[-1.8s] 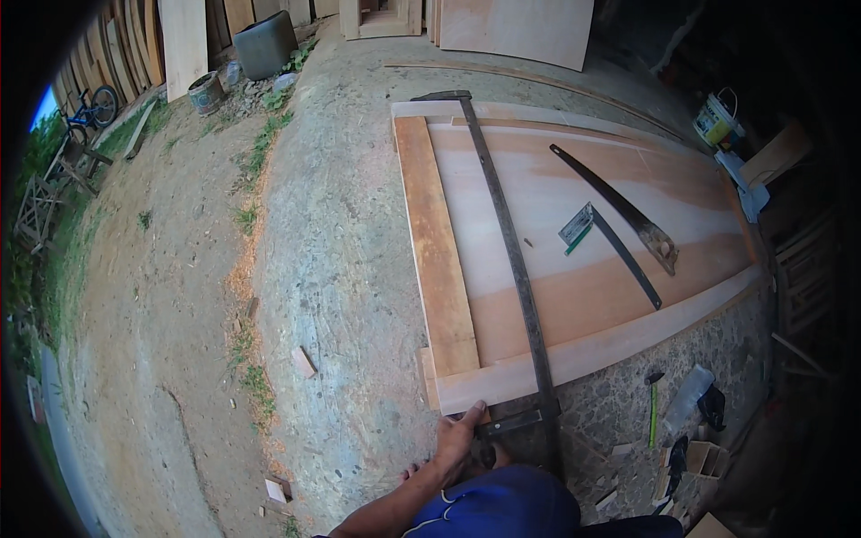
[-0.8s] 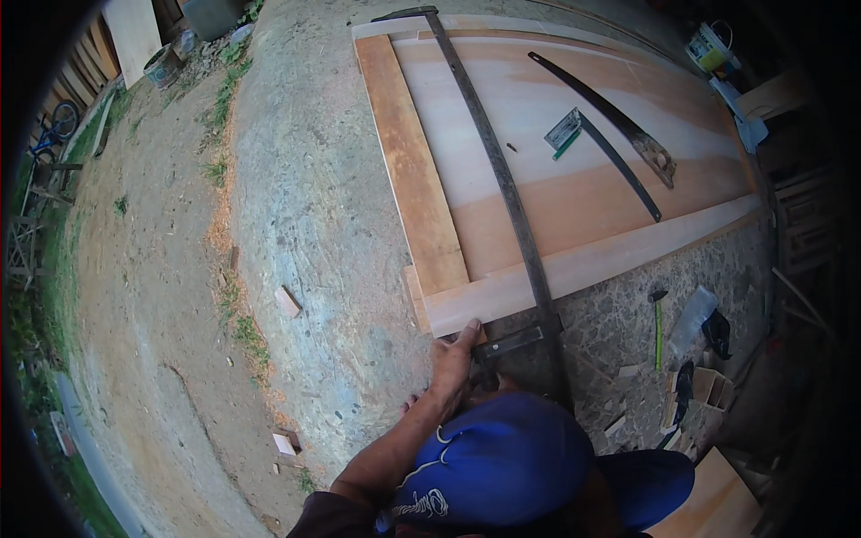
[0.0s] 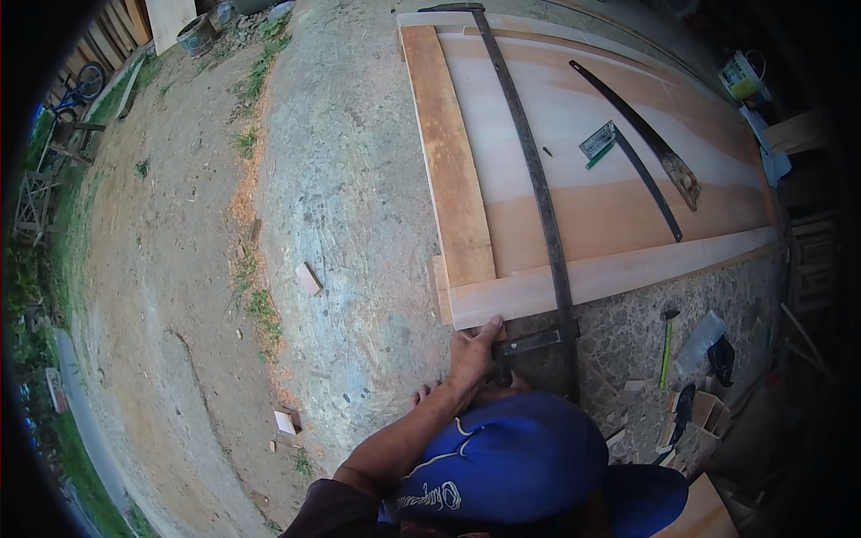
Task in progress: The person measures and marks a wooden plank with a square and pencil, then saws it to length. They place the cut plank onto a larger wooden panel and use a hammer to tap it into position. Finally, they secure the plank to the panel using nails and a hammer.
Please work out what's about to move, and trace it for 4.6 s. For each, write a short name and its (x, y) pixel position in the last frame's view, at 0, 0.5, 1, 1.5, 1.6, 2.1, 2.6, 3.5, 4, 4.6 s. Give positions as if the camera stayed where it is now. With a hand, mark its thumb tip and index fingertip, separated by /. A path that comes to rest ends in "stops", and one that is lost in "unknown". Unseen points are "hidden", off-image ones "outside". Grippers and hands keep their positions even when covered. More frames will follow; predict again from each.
hammer with green handle: (667, 344) (667, 344) (667, 344) (667, 344) (667, 344) (671, 349) (673, 351) (455, 18) (442, 21) (468, 50)
left hand: (499, 321)/(504, 328) (505, 319)/(508, 329) (453, 260)/(430, 244) (481, 195)/(447, 157) (487, 185)/(462, 145) (486, 184)/(453, 141) (491, 181)/(464, 145) (489, 187)/(471, 152) stops

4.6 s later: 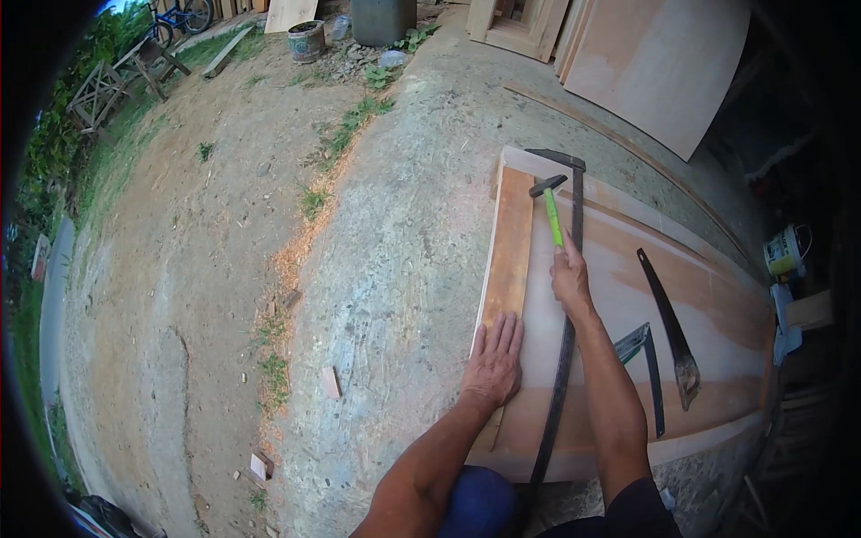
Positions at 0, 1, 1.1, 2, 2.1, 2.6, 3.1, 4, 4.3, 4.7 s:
hammer with green handle: (553, 218) (562, 534) stops
left hand: (513, 360)/(517, 322) (563, 344)/(567, 300) (569, 362)/(575, 319) (535, 466)/(562, 445) (532, 461)/(560, 441) (542, 467)/(556, 434) (565, 487)/(581, 462) (559, 486)/(573, 444) (555, 461)/(565, 435) (556, 467)/(563, 433)
right hand: (557, 250)/(564, 227) outside outside outside outside outside outside outside outside outside

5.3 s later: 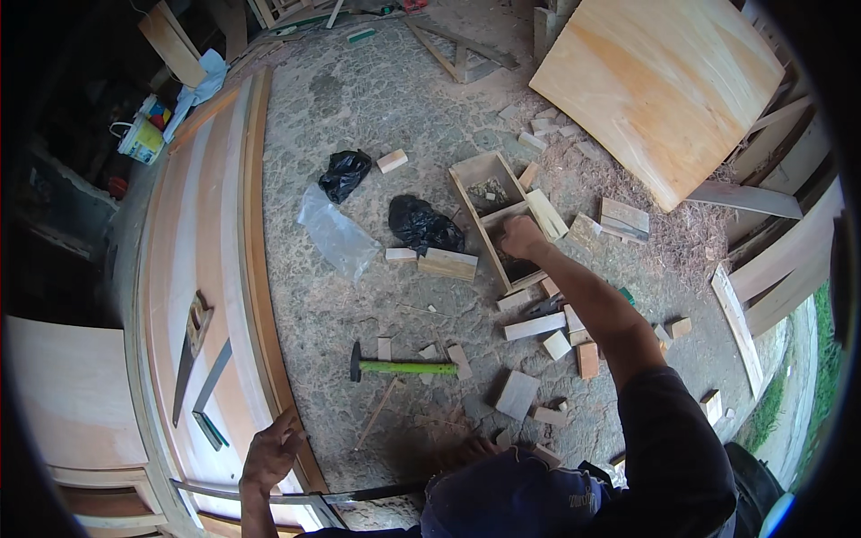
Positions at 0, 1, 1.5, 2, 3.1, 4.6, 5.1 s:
handful of nails: hidden (397, 364) (404, 366) (417, 365) (395, 381) (325, 461) (319, 489)
left hand: (302, 435)/(291, 408) (371, 344)/(391, 310) (359, 351)/(403, 314) (365, 352)/(416, 322) (369, 370)/(376, 354) (317, 457)/(323, 452) (261, 525)/(266, 525)
right hand: (501, 240)/(505, 233) (409, 350)/(400, 344) (420, 339)/(405, 331) (426, 347)/(405, 351) (428, 328)/(409, 316) (320, 446)/(309, 447) (396, 356)/(376, 342)

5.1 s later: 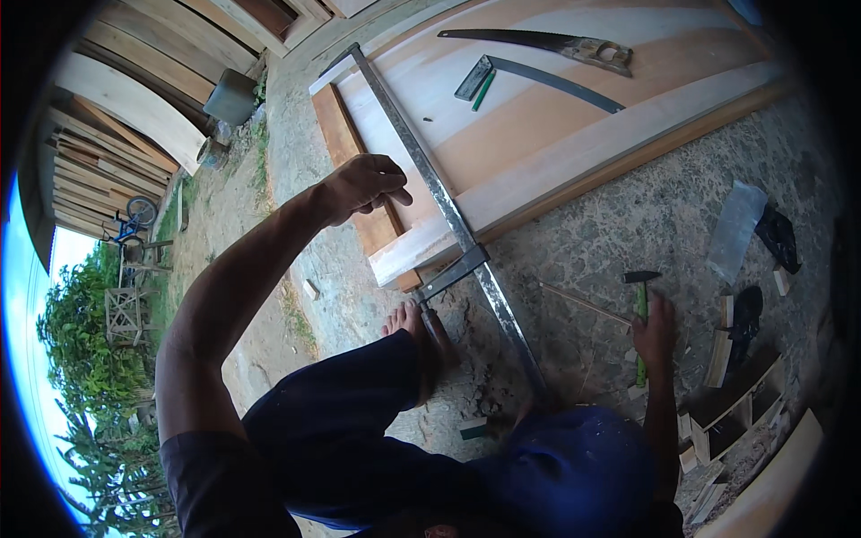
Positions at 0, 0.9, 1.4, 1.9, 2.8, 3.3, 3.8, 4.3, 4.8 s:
hammer with green handle: (642, 317) (447, 192) (425, 196) (426, 196) (427, 197) (416, 162) (413, 179) (424, 129) (411, 134)
handful of nails: (494, 257) (412, 234) (409, 234) (410, 236) hidden hidden hidden hidden hidden
left hand: (408, 184)/(407, 189) (407, 234)/(410, 237) (405, 233)/(410, 238) (406, 236)/(410, 239) (410, 239)/(405, 231) (407, 236)/(398, 235) (391, 227)/(382, 226) (380, 180)/(380, 177) (379, 183)/(379, 179)
right hand: (639, 315)/(653, 293) (469, 212)/(463, 186) (440, 215)/(442, 196) (440, 216)/(440, 200) (445, 211)/(443, 193) (441, 188)/(436, 176) (441, 186)/(433, 174) (442, 181)/(435, 162) (450, 155)/(441, 130)

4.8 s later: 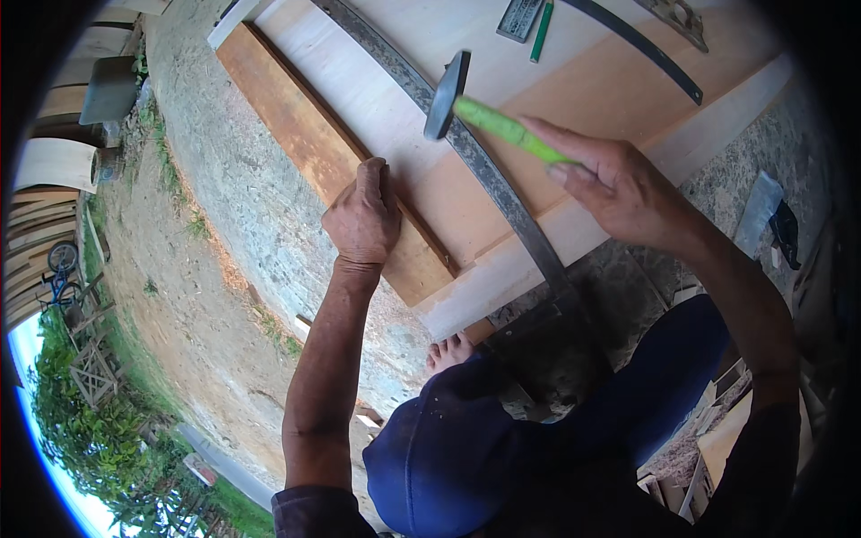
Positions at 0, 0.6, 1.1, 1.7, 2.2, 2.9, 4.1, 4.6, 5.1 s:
hammer with green handle: (506, 130) (501, 163) (514, 250) (514, 252) (510, 143) (494, 158) (491, 182) (519, 145) (419, 241)
handful of nails: hidden hidden hidden hidden hidden hidden hidden (391, 198) (398, 290)
left hand: (386, 169)/(385, 163) (388, 171)/(387, 163) (392, 165)/(390, 159) (392, 165)/(389, 162) (392, 169)/(389, 167) (412, 159)/(401, 158) (449, 165)/(434, 164) (394, 168)/(414, 163) (395, 271)/(405, 273)
right hand: (563, 169)/(536, 111) (563, 185)/(532, 130) (563, 210)/(533, 159) (555, 240)/(517, 202) (554, 215)/(521, 163) (491, 208)/(506, 193) (488, 215)/(507, 203) (503, 180)/(521, 172) (416, 287)/(429, 269)

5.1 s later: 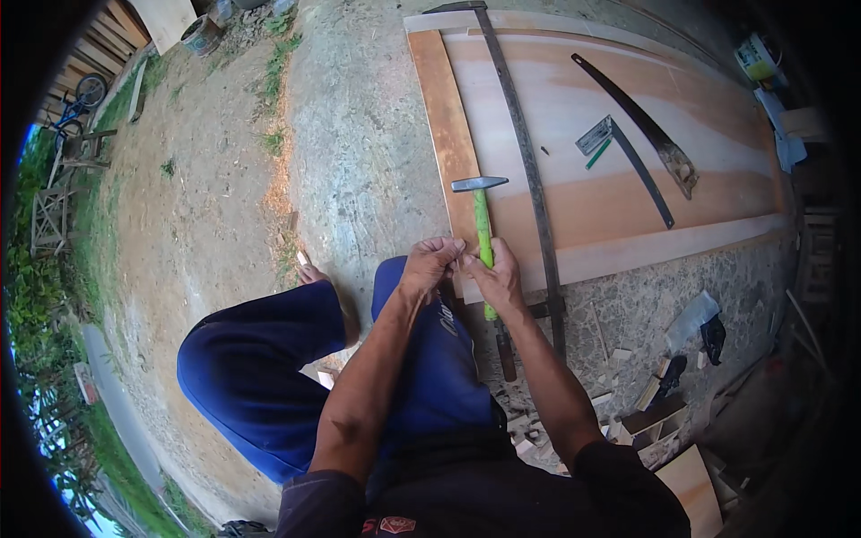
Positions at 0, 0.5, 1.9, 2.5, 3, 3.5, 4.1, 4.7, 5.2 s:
hammer with green handle: (483, 231) (488, 236) (488, 256) (491, 251) (486, 212) (477, 236) (492, 167) (471, 217) (484, 215)
left hand: (460, 243)/(462, 248) (467, 250)/(470, 254) (470, 263)/(471, 260) (469, 259)/(461, 260) (462, 248)/(457, 253) (468, 222)/(456, 234) (466, 218)/(466, 233) (467, 220)/(467, 236) (472, 222)/(473, 237)
right hand: (468, 258)/(479, 252) (481, 263)/(492, 256) (510, 301)/(507, 250) (509, 293)/(508, 245) (506, 263)/(504, 224) (503, 280)/(495, 236) (495, 247)/(497, 195) (502, 262)/(494, 216) (508, 273)/(513, 224)

